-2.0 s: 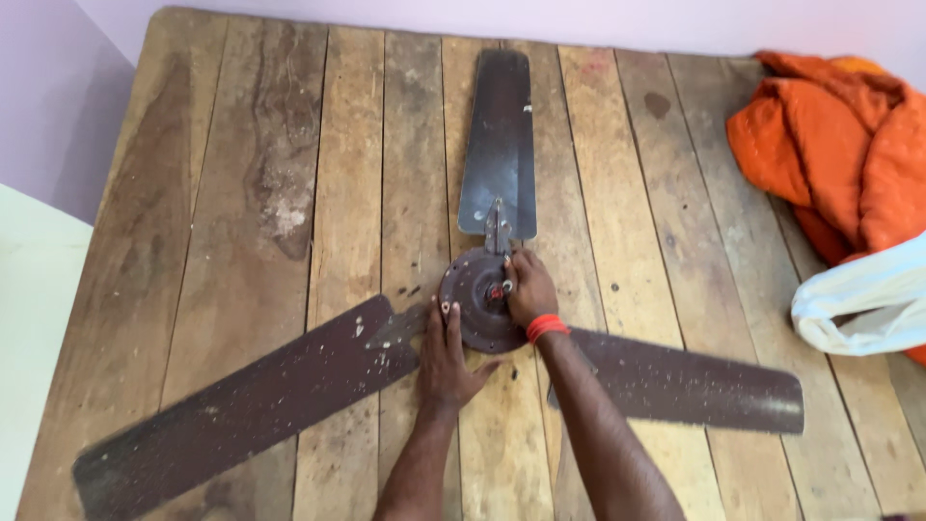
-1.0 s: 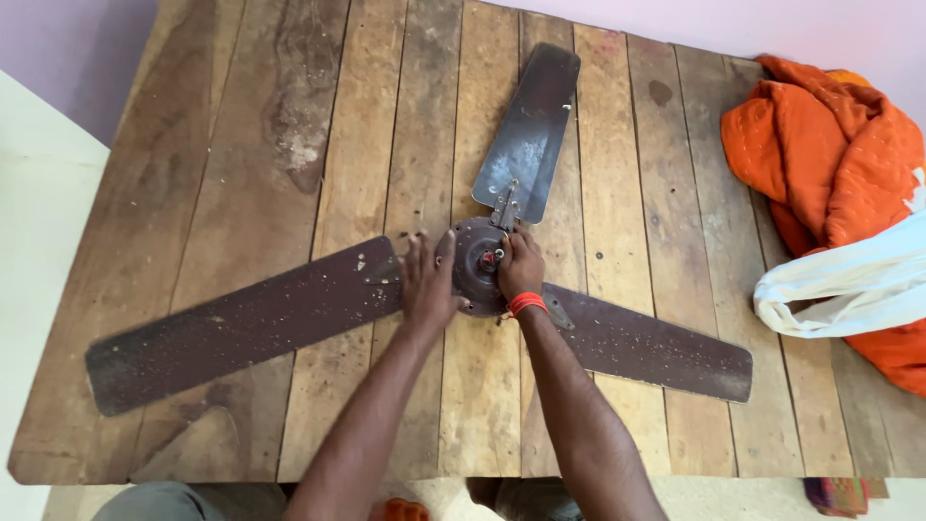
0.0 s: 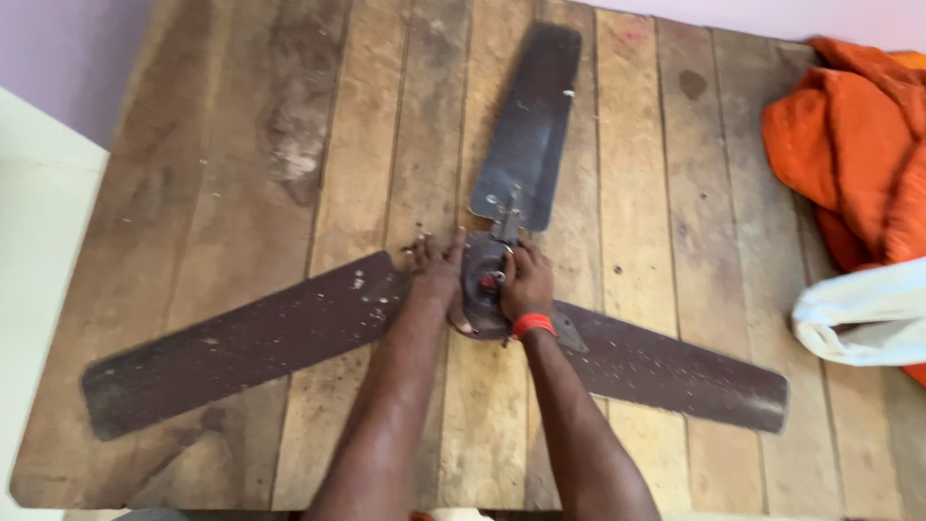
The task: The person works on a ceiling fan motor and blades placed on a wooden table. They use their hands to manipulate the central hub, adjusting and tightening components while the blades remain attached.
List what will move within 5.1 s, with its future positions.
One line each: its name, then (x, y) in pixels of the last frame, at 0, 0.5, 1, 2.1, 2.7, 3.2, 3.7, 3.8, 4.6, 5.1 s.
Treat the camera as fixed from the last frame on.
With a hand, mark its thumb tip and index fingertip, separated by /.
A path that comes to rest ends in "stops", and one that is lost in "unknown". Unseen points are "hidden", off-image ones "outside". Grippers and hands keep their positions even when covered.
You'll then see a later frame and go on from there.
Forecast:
small thin metal hand tool: hidden hidden hidden hidden hidden hidden (536, 269) (536, 265) (542, 242) (537, 247)
left hand: (461, 278)/(462, 223) (463, 315)/(461, 230) (475, 332)/(464, 233) (510, 270)/(484, 253) (510, 271)/(491, 241) (505, 274)/(491, 246) (502, 276)/(504, 249) stops
right hand: (508, 253)/(508, 251) (511, 260)/(512, 256) (516, 264)/(517, 259) (520, 261)/(522, 245) (527, 260)/(527, 244) (531, 260)/(530, 246) (528, 269)/(536, 270) (532, 266)/(537, 268) (538, 245)/(545, 233) (530, 244)/(538, 236)

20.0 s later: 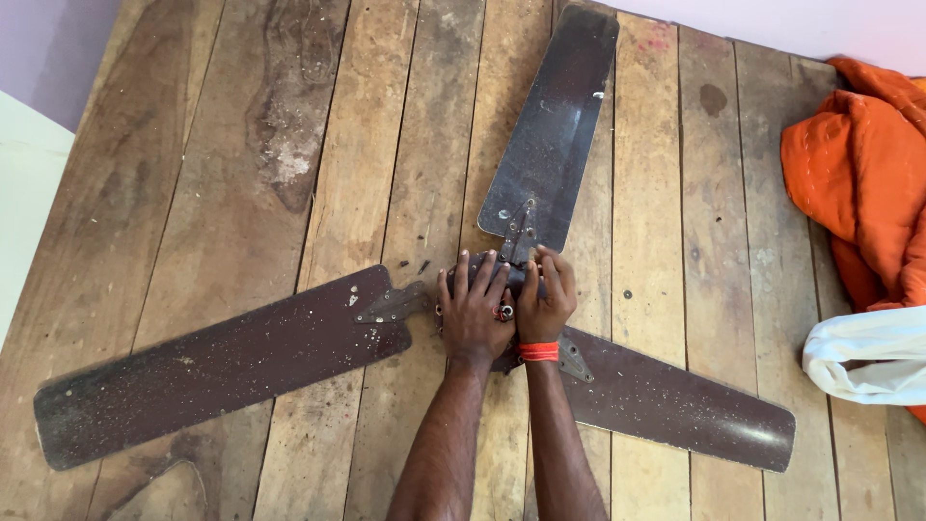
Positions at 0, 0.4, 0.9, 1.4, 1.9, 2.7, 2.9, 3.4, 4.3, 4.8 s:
dark glossy fan blade: (551, 135) (538, 130) (526, 129) (528, 133) stops

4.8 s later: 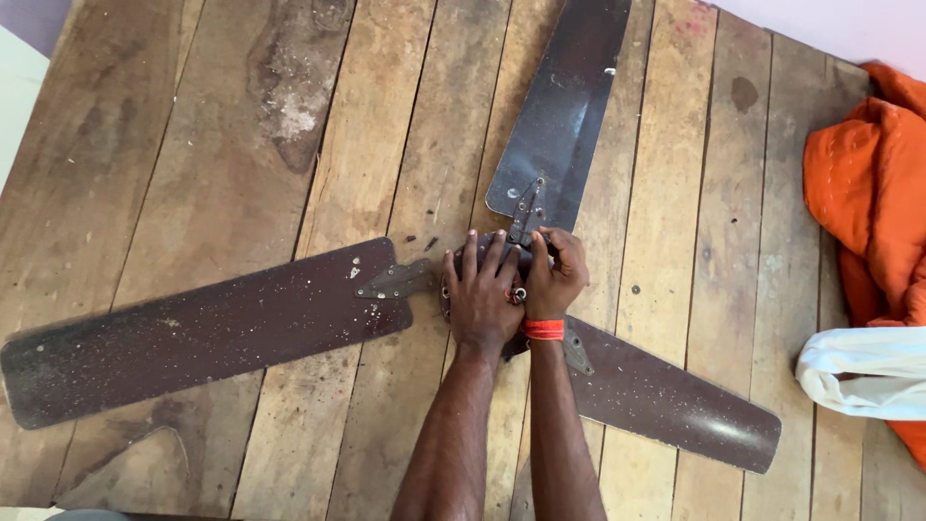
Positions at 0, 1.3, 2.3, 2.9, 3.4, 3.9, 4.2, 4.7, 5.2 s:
dark glossy fan blade: (560, 111) (560, 111) (560, 111) (560, 111) (560, 111) (538, 107) (537, 109) (542, 119) (546, 119)
small thin metal hand tool: (547, 249) (544, 250) (539, 246) (539, 247) (539, 249) (535, 246) (529, 235) (536, 241) (538, 249)

